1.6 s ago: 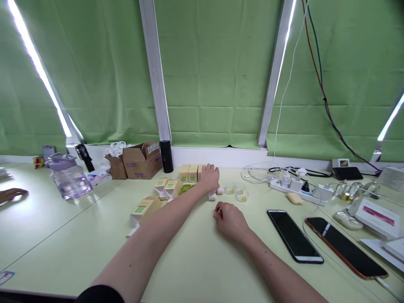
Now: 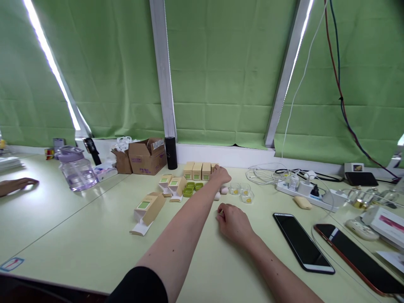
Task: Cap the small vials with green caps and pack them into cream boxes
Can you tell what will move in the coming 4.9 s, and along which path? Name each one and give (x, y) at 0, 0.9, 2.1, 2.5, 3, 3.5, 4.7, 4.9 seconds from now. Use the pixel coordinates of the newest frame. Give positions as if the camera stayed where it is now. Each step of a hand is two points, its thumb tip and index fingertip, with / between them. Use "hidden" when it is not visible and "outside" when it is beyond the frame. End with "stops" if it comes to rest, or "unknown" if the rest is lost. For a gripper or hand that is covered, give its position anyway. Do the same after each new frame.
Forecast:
green rounded square cap: (187, 193) hidden (193, 199) (211, 204) (215, 201) stops
left hand: (229, 178)/(222, 171) (213, 172)/(215, 166) (185, 202)/(189, 207) (203, 210)/(207, 215) (205, 204)/(209, 198) (208, 206)/(213, 194) (209, 200)/(211, 192) (208, 199)/(210, 193)
right hand: (222, 217)/(219, 215) (221, 217)/(219, 215) (222, 214)/(219, 211) (217, 212)/(215, 195) (220, 207)/(219, 192) stops

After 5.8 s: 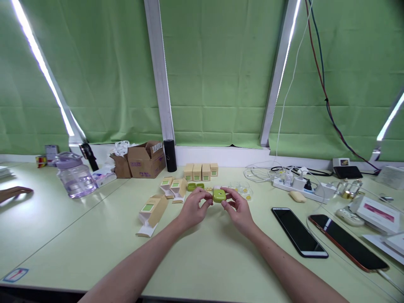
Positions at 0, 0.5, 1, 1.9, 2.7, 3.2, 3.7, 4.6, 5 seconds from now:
green rounded square cap: (219, 195) (218, 198) (217, 202) (206, 192) (202, 187) (203, 188) (204, 189) (206, 191) (209, 196)
small white vial: hidden hidden hidden (217, 195) (222, 188) (221, 192) (221, 195) (220, 192) (217, 195)
left hand: (211, 200)/(213, 203) (215, 205)/(214, 194) (217, 208)/(221, 195) (207, 199)/(204, 186) (204, 193)/(200, 182) (205, 194)/(201, 183) (205, 195)/(201, 183) (206, 198)/(206, 185) (211, 201)/(212, 189)
right hand: (222, 201)/(221, 190) (223, 198)/(222, 190) (219, 200)/(221, 191) (220, 202)/(216, 191) (224, 187)/(223, 190) (223, 192)/(221, 191) (219, 197)/(221, 191) (219, 194)/(221, 189) (216, 196)/(216, 193)

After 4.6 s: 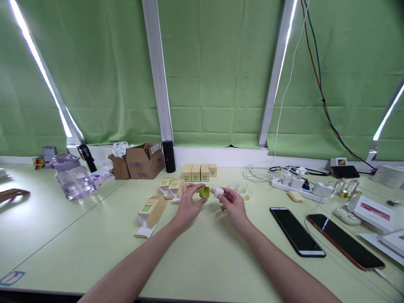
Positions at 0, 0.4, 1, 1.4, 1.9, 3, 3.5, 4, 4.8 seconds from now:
green rounded square cap: (205, 192) (208, 196) (209, 198) (210, 198) (211, 196) (209, 192) (203, 190) (195, 187) (195, 186)
small white vial: (218, 193) (215, 195) (216, 198) (216, 199) (217, 196) (214, 195) (214, 197) (215, 206) (215, 206)
left hand: (205, 199)/(205, 186) (209, 202)/(211, 189) (212, 204)/(214, 191) (213, 205)/(214, 191) (211, 203)/(210, 191) (212, 197)/(212, 185) (206, 191)/(201, 185) (200, 193)/(193, 183) (200, 193)/(193, 182)
right hand: (218, 194)/(220, 189) (214, 196)/(214, 193) (215, 197)/(213, 196) (214, 197)/(213, 196) (215, 196)/(214, 191) (213, 202)/(216, 190) (218, 202)/(212, 191) (216, 210)/(213, 197) (210, 197)/(205, 197)

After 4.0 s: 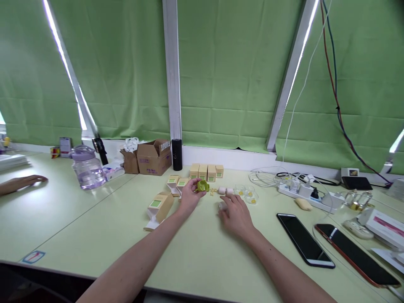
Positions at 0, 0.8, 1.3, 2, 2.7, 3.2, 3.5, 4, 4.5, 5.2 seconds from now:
green rounded square cap: (203, 186) (203, 185) (209, 189) (214, 192) (219, 198) (219, 200) (219, 200) (218, 195) (224, 197) (223, 198)
small gold pronged insert: (212, 194) (214, 194) (227, 193) (227, 194) (221, 198) (222, 200) (220, 198) stops
left hand: (208, 192)/(201, 181) (208, 192)/(201, 181) (213, 196)/(208, 184) (217, 201)/(214, 187) (222, 206)/(223, 192) (223, 207)/(225, 194) (221, 208)/(225, 194) (219, 202)/(221, 188) (221, 194)/(219, 194) (222, 196)/(219, 198)
right hand: (223, 210)/(220, 197) (217, 197)/(213, 197) (229, 192)/(227, 188) (230, 192)/(228, 190) (227, 199)/(220, 198) (225, 199)/(221, 202) (224, 200)/(220, 203) (227, 204)/(222, 187) (228, 204)/(223, 189) (228, 206)/(222, 191)

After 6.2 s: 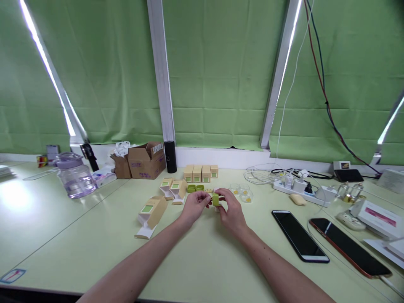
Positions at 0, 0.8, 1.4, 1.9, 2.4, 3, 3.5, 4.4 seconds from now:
left hand: (214, 197)/(211, 200) (214, 197)/(211, 200) (213, 196)/(210, 199) (207, 195)/(204, 187) (211, 204)/(213, 190) (211, 203)/(212, 191) (212, 201)/(212, 190) (209, 200)/(211, 185)
right hand: (222, 207)/(214, 193) (222, 207)/(214, 193) (222, 206)/(215, 192) (221, 203)/(217, 187) (220, 203)/(212, 197) (220, 204)/(209, 197) (219, 203)/(210, 198) (221, 197)/(216, 194)

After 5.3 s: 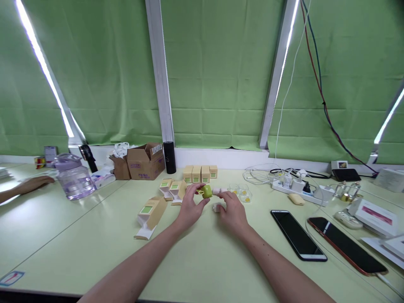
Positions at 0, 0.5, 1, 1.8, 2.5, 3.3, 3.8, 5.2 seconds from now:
green rounded square cap: (207, 192) (205, 190) (206, 192) (207, 194) (209, 196) (212, 199) (213, 199) (211, 194)
small white vial: (216, 208) (216, 208) (220, 193) (222, 195) (219, 195) (217, 197) (217, 196) (214, 198)
small gold pronged insert: (201, 192) (198, 192) (199, 193) (200, 194) (202, 196) (205, 199) (206, 200) hidden
left hand: (207, 197)/(205, 186) (208, 196)/(203, 184) (209, 200)/(204, 187) (209, 202)/(207, 188) (207, 203)/(208, 190) (210, 206)/(212, 193) (213, 205)/(212, 192) (211, 197)/(211, 184)
right hand: (222, 205)/(216, 196) (221, 211)/(215, 205) (223, 191)/(218, 193) (219, 197)/(221, 191) (216, 195)/(217, 192) (215, 196)/(213, 196) (216, 195)/(215, 190) (213, 203)/(214, 191)

